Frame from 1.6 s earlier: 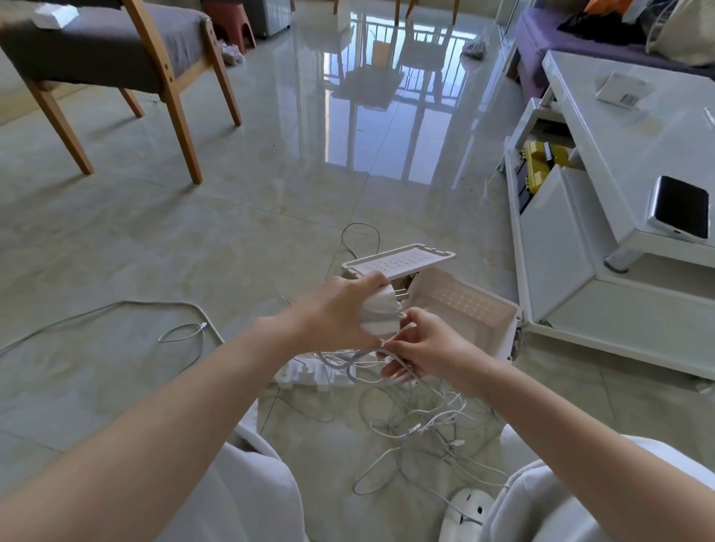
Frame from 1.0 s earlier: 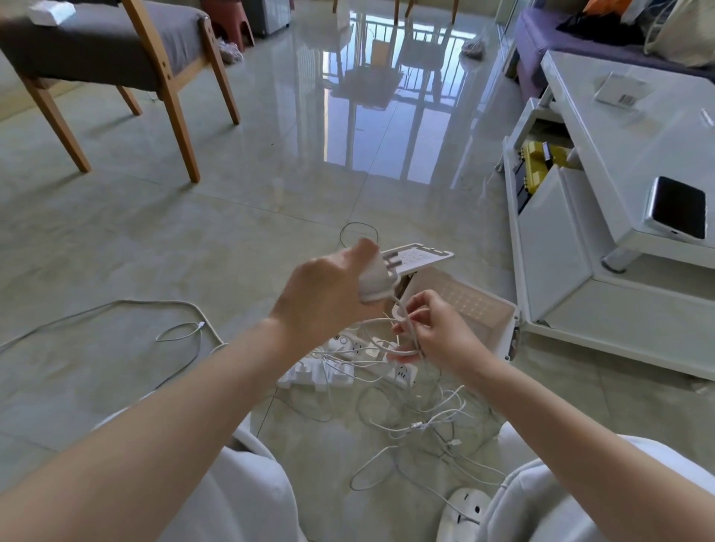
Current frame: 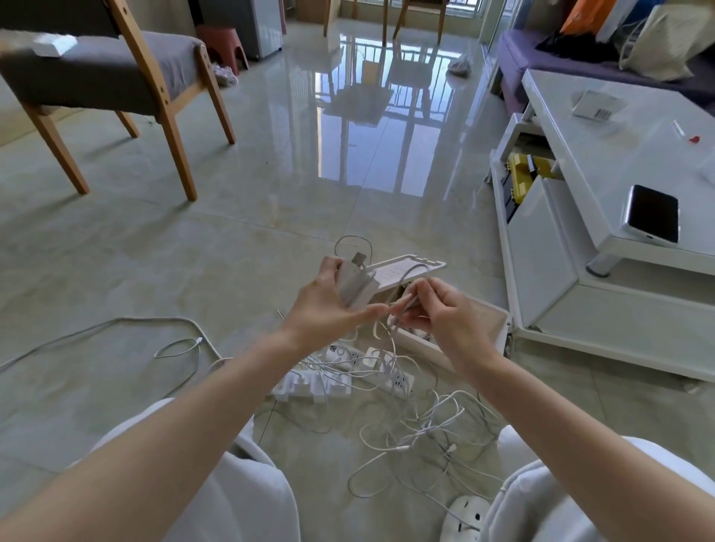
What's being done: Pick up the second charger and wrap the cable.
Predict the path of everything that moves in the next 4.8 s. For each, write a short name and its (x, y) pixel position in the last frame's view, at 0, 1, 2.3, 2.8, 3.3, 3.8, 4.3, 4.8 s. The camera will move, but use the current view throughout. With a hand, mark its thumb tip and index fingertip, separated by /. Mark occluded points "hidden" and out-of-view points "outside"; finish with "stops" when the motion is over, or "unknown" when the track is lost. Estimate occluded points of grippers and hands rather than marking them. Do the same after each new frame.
white charger with grey cable: (357, 285) (350, 265) (346, 273) (325, 287) (305, 268) (314, 277) (319, 290) (320, 285)
left hand: (390, 307)/(355, 269) (348, 292)/(342, 248) (322, 294)/(346, 259) (283, 307)/(323, 270) (268, 288)/(297, 250) (295, 301)/(308, 262) (288, 306)/(320, 270) (293, 304)/(316, 272)
right hand: (416, 281)/(404, 295) (442, 261)/(422, 263) (379, 288)/(359, 278) (478, 286)/(445, 274) (450, 269)/(422, 260) (362, 345)/(327, 317) (402, 264)/(396, 270) (473, 328)/(458, 318)

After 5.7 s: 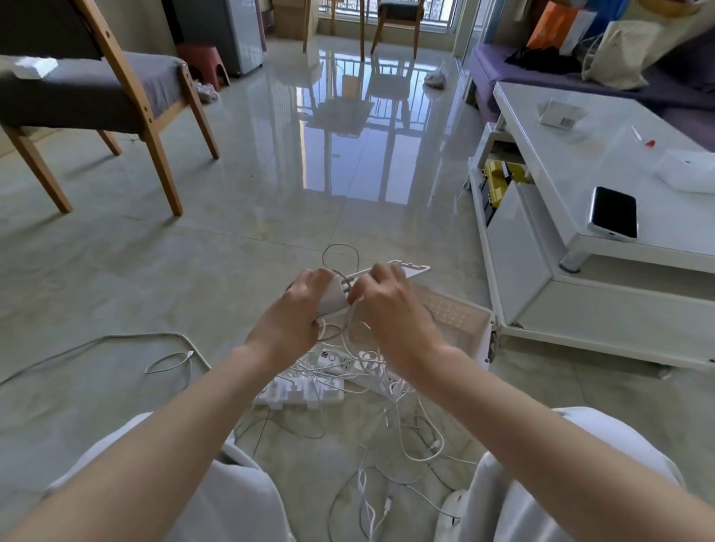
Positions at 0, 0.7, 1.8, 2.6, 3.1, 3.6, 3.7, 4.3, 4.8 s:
white charger with grey cable: (333, 296) (328, 277) (360, 268) (348, 285) (354, 285) (360, 305) (359, 306) (352, 295) (360, 293)
left hand: (304, 314)/(330, 281) (308, 298)/(322, 262) (335, 292)/(358, 251) (334, 309)/(345, 272) (342, 312)/(347, 273) (332, 324)/(355, 290) (330, 323)/(353, 290) (328, 312)/(348, 278) (366, 318)/(361, 279)
right hand: (375, 310)/(357, 293) (476, 330)/(461, 308) (424, 220)/(415, 221) (477, 334)/(457, 306) (375, 361)/(366, 338) (444, 281)/(422, 266) (465, 276)/(445, 255) (455, 319)/(438, 314) (448, 310)/(440, 303)

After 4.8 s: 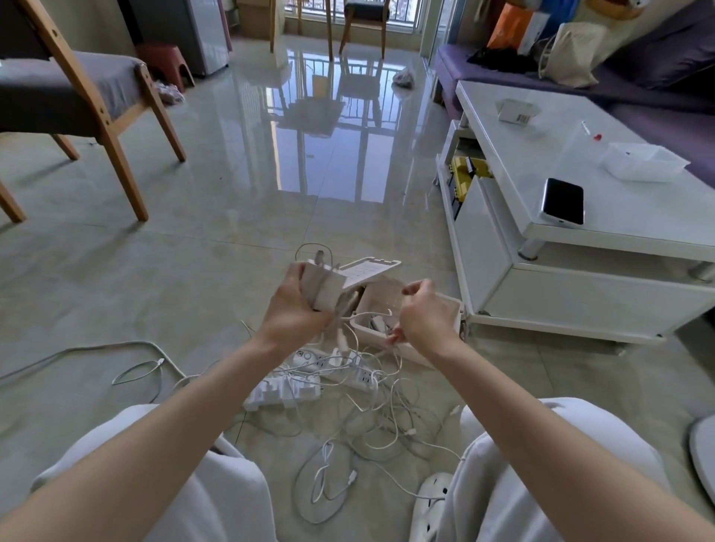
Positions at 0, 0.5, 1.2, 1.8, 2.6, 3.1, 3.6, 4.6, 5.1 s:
white charger with grey cable: (323, 287) (329, 291) (333, 296) (328, 283) (336, 302) (321, 293) (326, 287) (309, 292) (308, 277)
left hand: (329, 311)/(322, 273) (336, 318)/(329, 275) (333, 324)/(339, 279) (352, 287)/(342, 271) (356, 313)/(355, 294) (338, 302)/(317, 285) (337, 281)/(340, 284) (326, 289)/(313, 287) (307, 251)/(302, 264)
right hand: (408, 299)/(401, 293) (369, 333)/(352, 307) (398, 335)/(373, 302) (339, 329)/(335, 326) (343, 344)/(351, 365) (354, 284)/(350, 305) (335, 335)/(330, 336) (353, 281)/(365, 295) (315, 324)/(309, 314)

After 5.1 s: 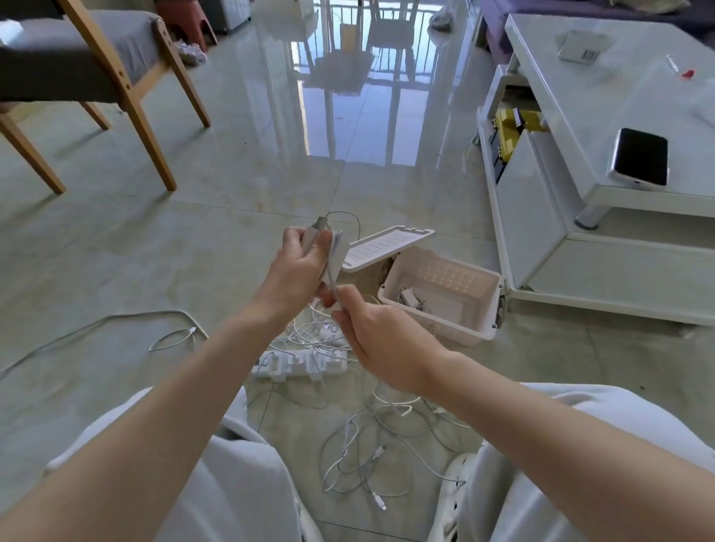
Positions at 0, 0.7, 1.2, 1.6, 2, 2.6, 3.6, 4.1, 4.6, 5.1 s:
white charger with grey cable: (328, 253) (330, 278) (324, 275) (331, 261) (337, 249) (328, 285) (325, 230) (314, 253) (329, 290) (330, 242)
left hand: (327, 223)/(322, 237) (329, 228)/(343, 266) (325, 248)/(315, 251) (328, 236)/(312, 236) (310, 224)/(343, 233) (334, 239)/(338, 261) (292, 202)/(322, 216) (313, 218)/(334, 248) (342, 270)/(327, 280) (331, 224)/(319, 233)
right hand: (336, 306)/(329, 295) (349, 310)/(371, 330) (362, 272)/(377, 290) (345, 300)/(344, 301) (335, 330)/(327, 331) (371, 277)/(383, 296) (329, 334)/(317, 330) (356, 315)/(365, 335) (382, 283)/(388, 301) (350, 304)/(342, 325)

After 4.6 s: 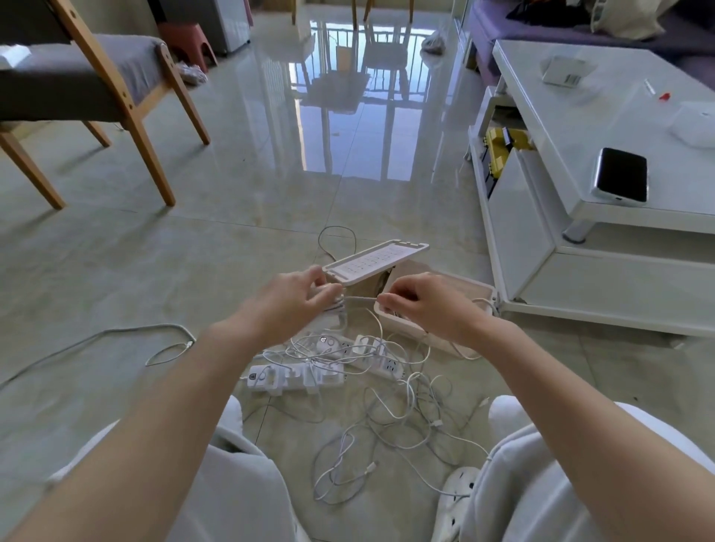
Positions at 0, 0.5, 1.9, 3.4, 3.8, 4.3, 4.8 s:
white charger with grey cable: (326, 303) (327, 258) (334, 256) (343, 268) (350, 273) (353, 270) (343, 273)
left hand: (339, 284)/(324, 294) (328, 240)/(316, 249) (330, 225)/(339, 241) (341, 228)/(351, 254) (346, 241)/(356, 265) (354, 239)/(358, 263) (347, 240)/(341, 261)
right hand: (377, 296)/(383, 314) (346, 317)/(338, 337) (396, 286)/(382, 285) (335, 308)/(363, 256) (345, 294)/(353, 298) (357, 282)/(368, 279) (425, 243)/(428, 249)

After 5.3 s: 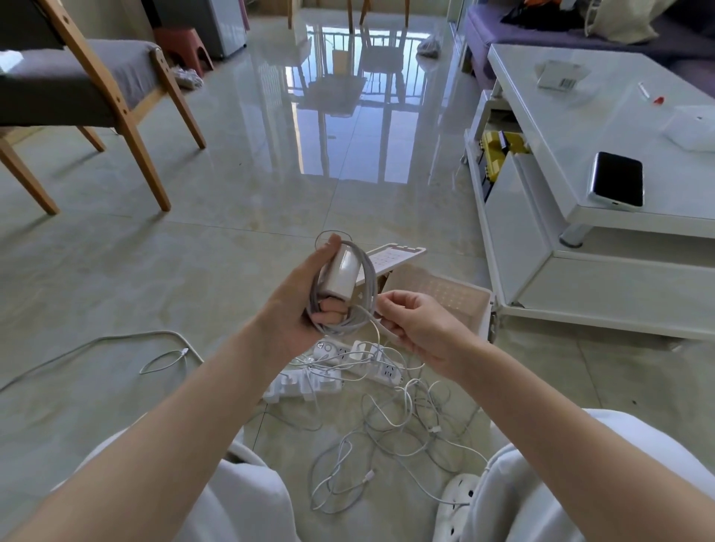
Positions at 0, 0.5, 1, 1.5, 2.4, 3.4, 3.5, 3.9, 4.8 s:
white charger with grey cable: (342, 277) (341, 273) (353, 289) (350, 279) (356, 301) (425, 273) (434, 278) (424, 275) (444, 301)
left hand: (344, 241)/(356, 273) (339, 236)/(356, 271) (354, 255)/(375, 289) (346, 243)/(362, 276) (362, 269)/(367, 296) (437, 260)/(446, 267) (454, 268)/(455, 269) (440, 253)/(420, 256) (395, 314)/(406, 300)
right hand: (373, 299)/(366, 307) (369, 317)/(347, 292) (368, 313)/(360, 284) (378, 307)/(372, 303) (370, 297)/(374, 296) (468, 281)/(449, 280) (466, 283)/(452, 282) (440, 252)/(406, 283) (443, 294)/(445, 311)

